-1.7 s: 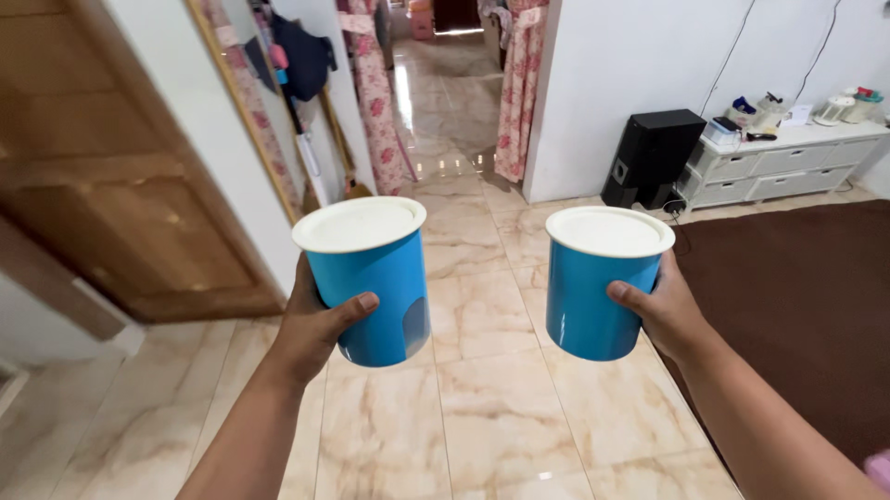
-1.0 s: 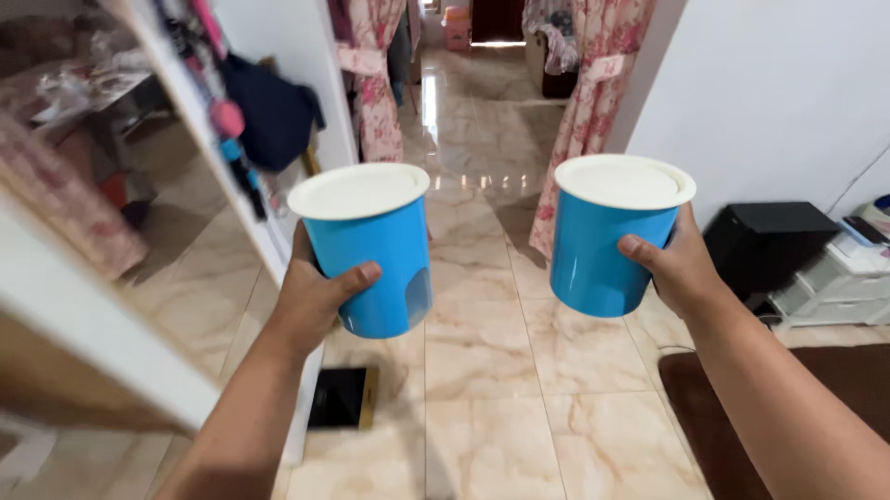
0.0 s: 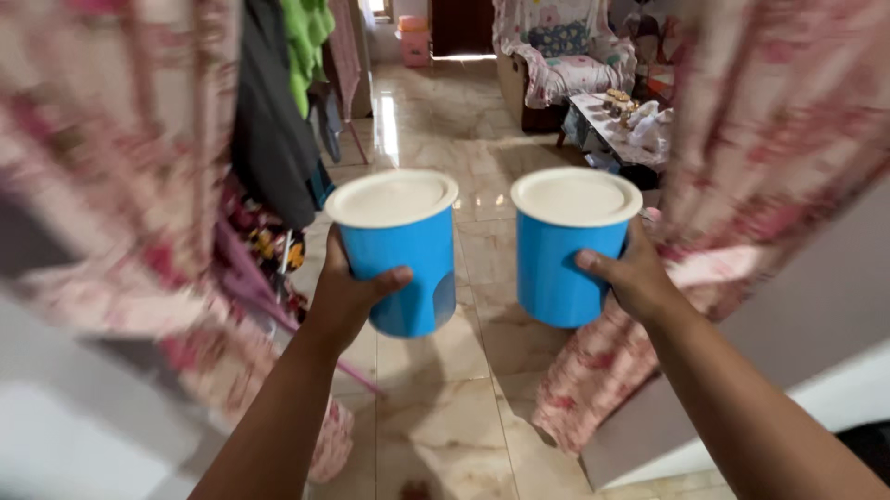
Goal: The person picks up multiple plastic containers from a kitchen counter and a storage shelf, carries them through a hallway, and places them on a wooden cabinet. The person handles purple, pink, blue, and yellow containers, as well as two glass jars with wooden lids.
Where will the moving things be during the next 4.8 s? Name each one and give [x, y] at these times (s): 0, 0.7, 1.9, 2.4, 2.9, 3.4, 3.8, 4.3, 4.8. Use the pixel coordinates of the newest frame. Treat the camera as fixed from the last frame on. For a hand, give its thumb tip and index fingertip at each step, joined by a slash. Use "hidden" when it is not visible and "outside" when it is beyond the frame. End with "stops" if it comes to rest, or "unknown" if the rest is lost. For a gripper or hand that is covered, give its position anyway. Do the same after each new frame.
blue canister with cream lid: [399, 254] [434, 52] outside outside outside outside outside outside outside
blue canister with cream lid: [569, 249] [545, 54] outside outside outside outside outside outside outside
left hand: [405, 265]/[365, 206] [442, 30]/[424, 12] outside outside outside outside outside outside outside
right hand: [581, 249]/[600, 193] [547, 39]/[565, 23] outside outside outside outside outside outside outside

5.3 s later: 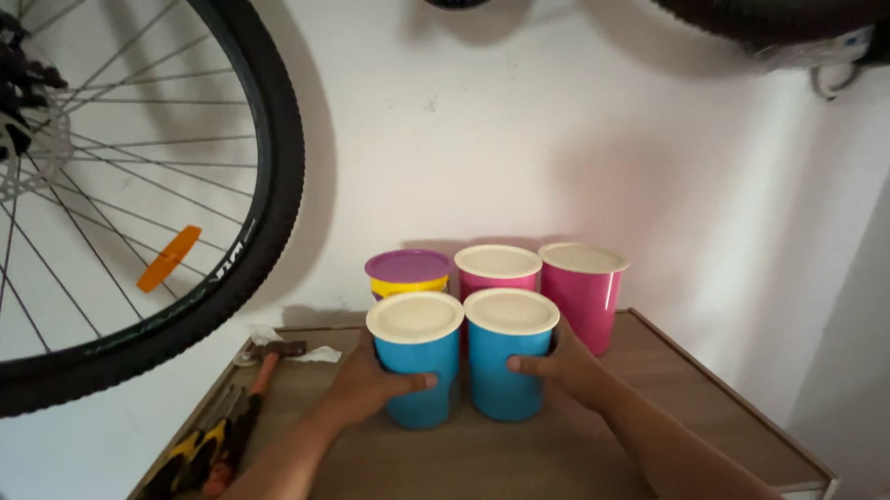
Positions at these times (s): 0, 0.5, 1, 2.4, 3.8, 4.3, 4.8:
blue canister with cream lid: [416, 360] [494, 391] hidden hidden hidden hidden hidden
blue canister with cream lid: [509, 354] [584, 401] hidden hidden hidden hidden hidden
left hand: [430, 379]/[392, 314] [391, 415]/[348, 346] unknown
right hand: [510, 364]/[528, 309] [598, 363]/[593, 304] outside unknown

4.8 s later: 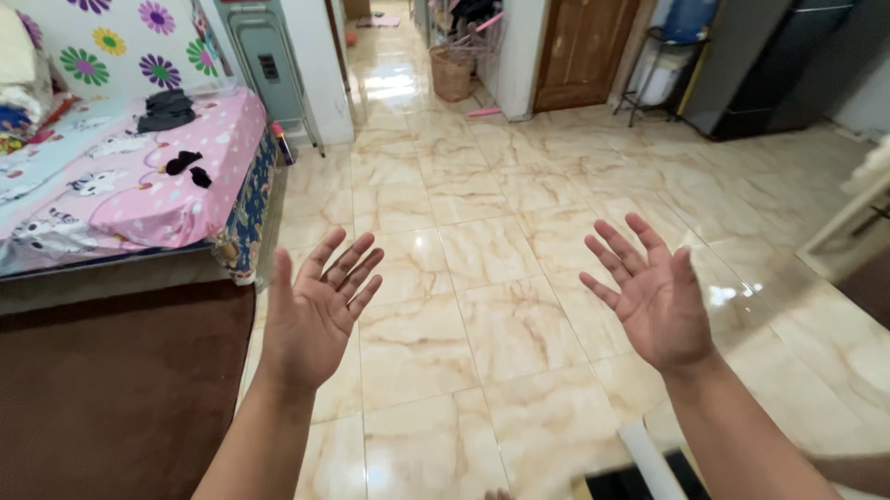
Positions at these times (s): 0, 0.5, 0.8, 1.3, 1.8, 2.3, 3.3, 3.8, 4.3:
left hand: [276, 253]/[343, 234] [290, 79]/[323, 88] [299, 22]/[325, 34] outside outside outside outside outside outside
right hand: [688, 249]/[625, 218] [514, 41]/[495, 56] [466, 10]/[461, 26] outside outside outside outside outside outside

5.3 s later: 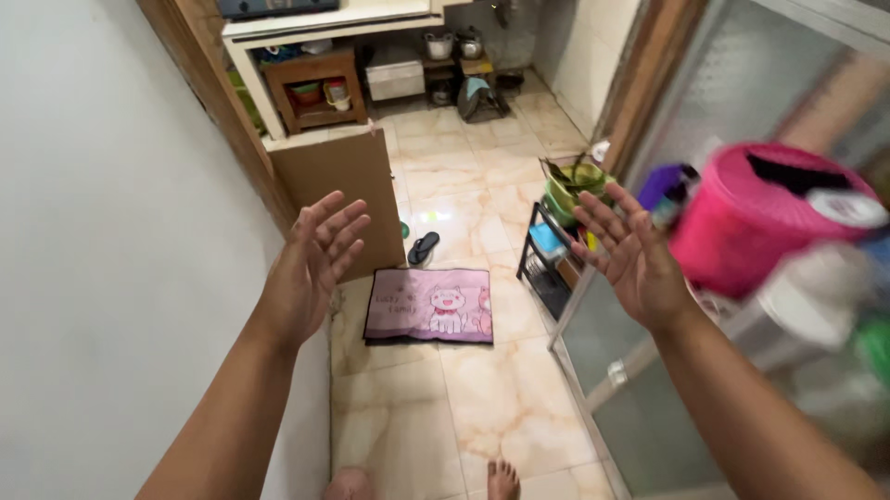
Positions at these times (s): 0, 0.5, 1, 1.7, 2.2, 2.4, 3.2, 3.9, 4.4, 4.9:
left hand: [301, 215]/[340, 199] [337, 45]/[356, 55] outside outside outside outside outside outside outside outside
right hand: [647, 219]/[607, 192] [507, 35]/[499, 40] outside outside outside outside outside outside outside outside

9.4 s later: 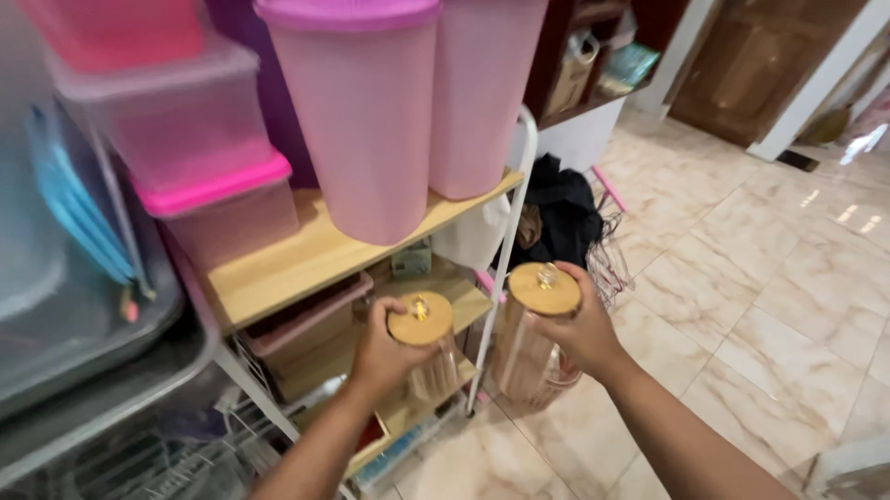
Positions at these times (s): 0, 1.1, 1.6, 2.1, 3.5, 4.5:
shorter glass jar with wooden lid: [427, 347] [412, 288] stops
taller glass jar with wooden lid: [534, 335] [451, 268] stops
left hand: [441, 344]/[404, 311] [425, 285]/[394, 263] [427, 285]/[397, 272] [434, 306]/[382, 289] outside outside
right hand: [528, 318]/[552, 264] [445, 258]/[441, 234] [439, 258]/[433, 232] [488, 272]/[478, 241] [701, 421]/[618, 374] [833, 382]/[758, 435]

